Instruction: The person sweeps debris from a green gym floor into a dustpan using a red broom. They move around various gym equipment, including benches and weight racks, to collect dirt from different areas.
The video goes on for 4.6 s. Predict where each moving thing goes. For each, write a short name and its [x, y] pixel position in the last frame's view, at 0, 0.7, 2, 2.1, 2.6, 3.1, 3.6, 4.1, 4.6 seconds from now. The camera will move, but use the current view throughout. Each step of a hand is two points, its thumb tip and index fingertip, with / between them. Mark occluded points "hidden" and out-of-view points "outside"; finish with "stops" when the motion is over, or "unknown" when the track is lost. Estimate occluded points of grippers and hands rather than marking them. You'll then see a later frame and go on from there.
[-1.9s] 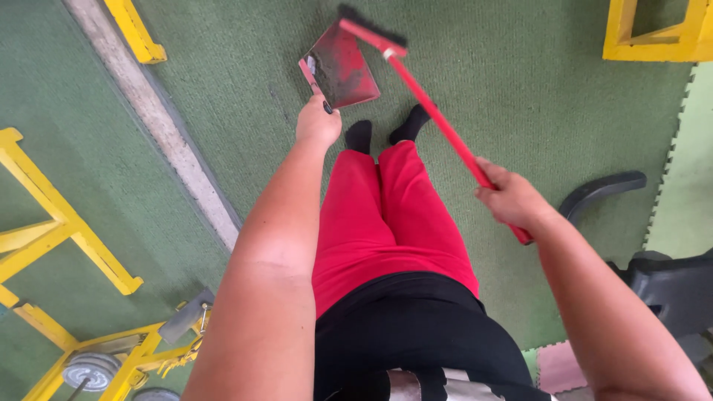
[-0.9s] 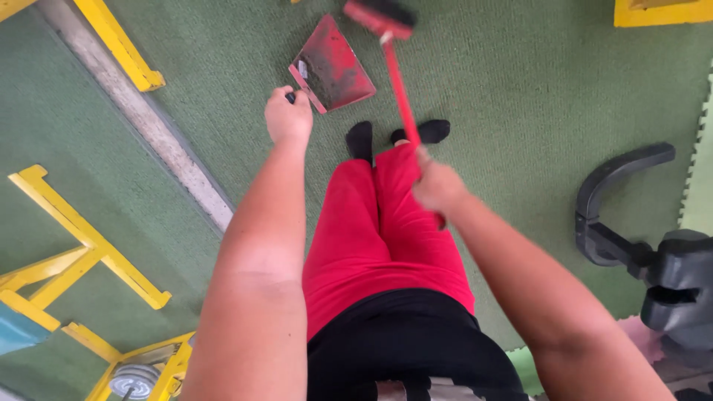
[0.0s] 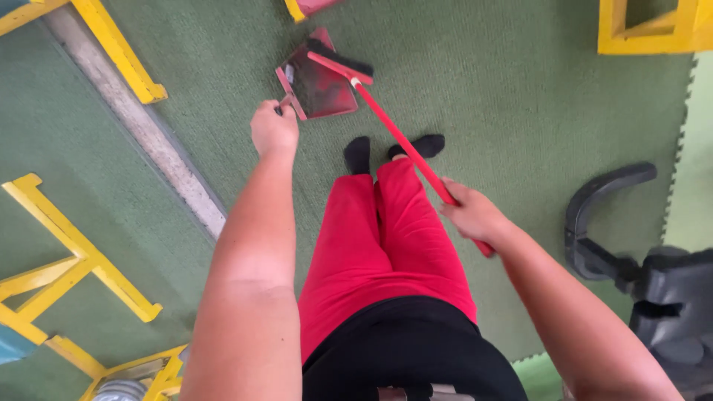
red broom with black bristles: [397, 134] [396, 161] [543, 179] [502, 171] [633, 119] [550, 139] [648, 105] [578, 89] outside
red long-handled dustpan: [317, 81] [316, 83] [443, 71] [448, 71] [487, 60] [514, 51] [525, 35] [523, 4] outside
left hand: [290, 101]/[282, 108] [309, 112]/[300, 102] [441, 98]/[432, 94] [445, 99]/[436, 93] [461, 70]/[451, 63] [500, 67]/[489, 59] [481, 46]/[468, 39] [499, 16]/[481, 21] outside
right hand: [437, 207]/[436, 179] [441, 234]/[441, 203] [525, 224]/[527, 209] [496, 225]/[496, 208] [621, 198]/[630, 174] [537, 208]/[547, 181] [623, 163]/[633, 145] [605, 167]/[596, 145] [596, 53]/[599, 35]

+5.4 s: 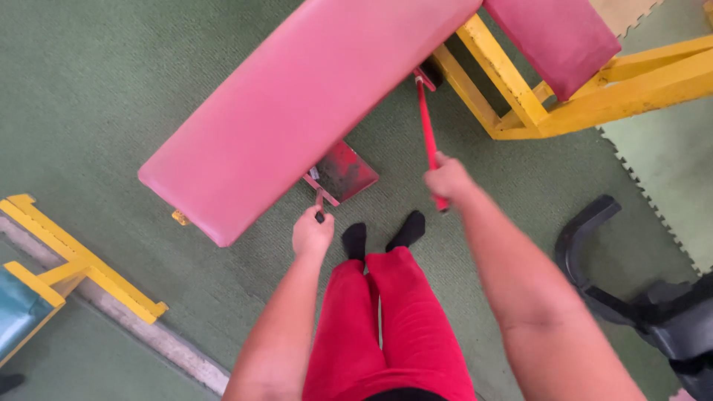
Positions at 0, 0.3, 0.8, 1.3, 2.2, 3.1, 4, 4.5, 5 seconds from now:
red broom with black bristles: [427, 123] [398, 209] [427, 174] [422, 165] [407, 198] [467, 248] [559, 250] [586, 243] [510, 185]
red long-handled dustpan: [341, 175] [340, 175] [329, 198] [323, 198] [318, 200] [357, 192] [480, 133] [485, 131] [487, 110]
left hand: [326, 215]/[317, 207] [330, 213]/[320, 208] [304, 238]/[296, 233] [291, 236]/[285, 235] [285, 242]/[279, 239] [316, 226]/[309, 220] [435, 134]/[426, 124] [450, 110]/[440, 104] [457, 102]/[451, 93]
right hand: [432, 177]/[438, 152] [432, 274]/[430, 243] [433, 235]/[439, 207] [451, 230]/[452, 199] [449, 285]/[447, 247] [490, 324]/[489, 299] [566, 287]/[557, 276] [565, 260]/[559, 256] [494, 229]/[495, 224]

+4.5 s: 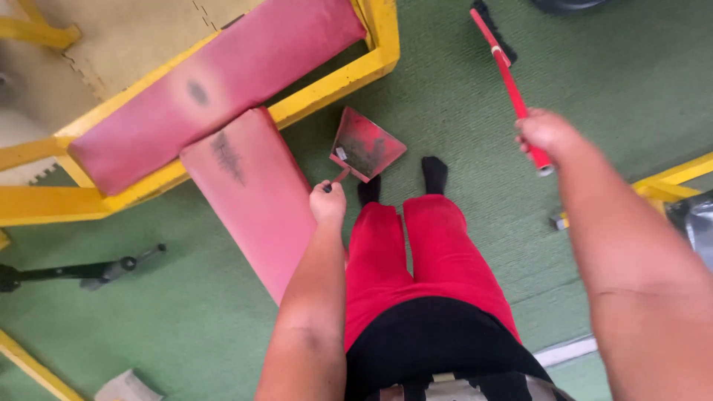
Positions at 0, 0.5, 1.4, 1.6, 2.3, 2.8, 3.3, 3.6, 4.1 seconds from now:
red broom with black bristles: [511, 88] [411, 173] [486, 147] [506, 138] [485, 187] [633, 149] [692, 118] [621, 77] [642, 79]
red long-handled dustpan: [363, 146] [345, 140] [350, 141] [350, 140] [390, 138] [487, 98] outside outside outside
left hand: [335, 182]/[328, 183] [330, 173]/[322, 169] [333, 178]/[326, 172] [334, 182]/[327, 174] [364, 177]/[355, 170] [433, 125]/[426, 121] [492, 23]/[485, 19] [493, 4]/outside outside
right hand: [517, 124]/[514, 118] [439, 221]/[441, 198] [506, 198]/[512, 176] [493, 181]/[504, 166] [511, 252]/[511, 220] [646, 209]/[644, 186] [692, 155]/[681, 154] [580, 103]/[577, 109] [637, 139]/[637, 133]

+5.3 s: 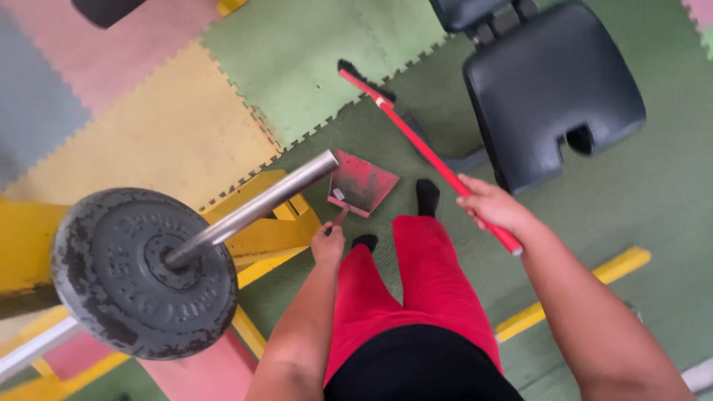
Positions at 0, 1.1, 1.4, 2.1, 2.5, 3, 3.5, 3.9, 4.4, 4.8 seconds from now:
red broom with black bristles: [423, 148] [377, 101] [395, 187] [396, 207] [376, 163] [333, 158] [349, 160] [356, 188] [328, 151] [375, 191]
red long-handled dustpan: [360, 184] [357, 187] [349, 209] [344, 223] [347, 247] [339, 268] [338, 271] stops
left hand: [337, 224]/[333, 222] [361, 245]/[358, 245] [367, 250]/[364, 251] [372, 254]/[364, 254] [370, 287]/[365, 286] [373, 287]/[368, 287] stops
right hand: [459, 202]/[458, 175] [430, 130]/[410, 106] [453, 199]/[426, 184] [452, 226]/[428, 204] [439, 178]/[417, 151] [386, 168]/[391, 160] [416, 140]/[390, 133] [419, 170]/[390, 165] [391, 148]/[366, 135] [445, 164]/[412, 157]

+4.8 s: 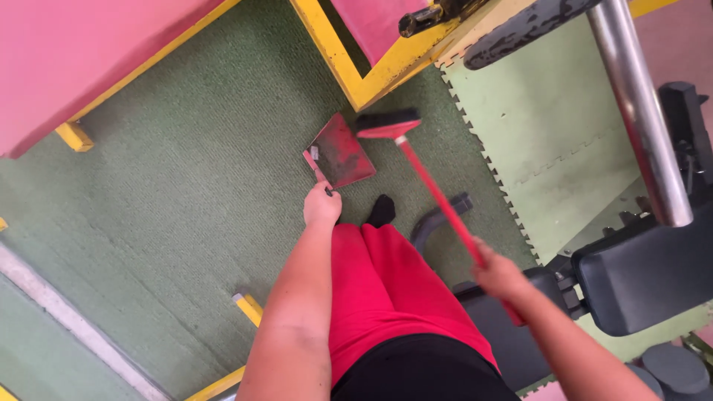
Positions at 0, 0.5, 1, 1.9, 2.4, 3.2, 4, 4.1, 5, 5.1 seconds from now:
red broom with black bristles: [437, 195] [423, 174] [469, 174] [462, 154] [435, 197] [457, 174] [463, 175] [443, 161] [387, 216] [397, 222]
red long-handled dustpan: [339, 154] [336, 158] [326, 163] [324, 155] [322, 155] [321, 157] [320, 161] stops
left hand: [334, 193]/[329, 188] [332, 197]/[326, 187] [308, 206]/[301, 196] [320, 193]/[314, 184] [323, 194]/[315, 183] [321, 197]/[314, 185] [315, 204]/[309, 193] stops
right hand: [474, 268]/[476, 234] [428, 248]/[441, 216] [475, 237]/[490, 213] [463, 221]/[475, 193] [455, 274]/[463, 241] [464, 242]/[479, 214] [465, 235]/[473, 211] [447, 228]/[453, 208] [419, 281]/[425, 248] [435, 292]/[438, 265]

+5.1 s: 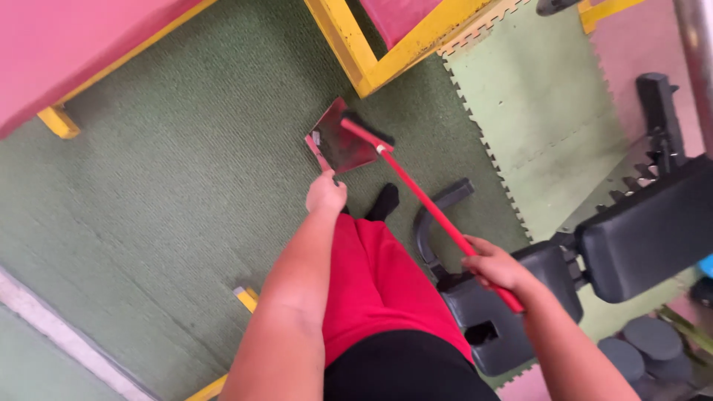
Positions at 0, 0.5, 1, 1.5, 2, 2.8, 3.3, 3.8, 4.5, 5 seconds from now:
red broom with black bristles: [422, 197] [513, 178] [455, 202] [529, 151] [424, 201] [333, 234] [366, 201] [399, 204] [379, 239] [506, 213]
red long-handled dustpan: [339, 139] [330, 163] [337, 173] [339, 184] [326, 185] [259, 214] [263, 211] [255, 215] [277, 212] [337, 220]
left hand: [340, 184]/[332, 172] [337, 196]/[328, 186] [365, 199]/[348, 190] [362, 201]/[349, 195] [370, 207]/[362, 197] [281, 233]/[275, 223] [287, 241]/[279, 228] [285, 239]/[278, 228] [288, 243]/[284, 242] [337, 253]/[327, 246]
right hand: [465, 261]/[463, 237] [585, 250]/[583, 241] [493, 253]/[491, 228] [579, 202]/[574, 183] [512, 258]/[505, 229] [401, 296]/[401, 263] [408, 260]/[412, 237] [455, 270]/[459, 241] [448, 311]/[448, 282] [519, 263]/[518, 252]

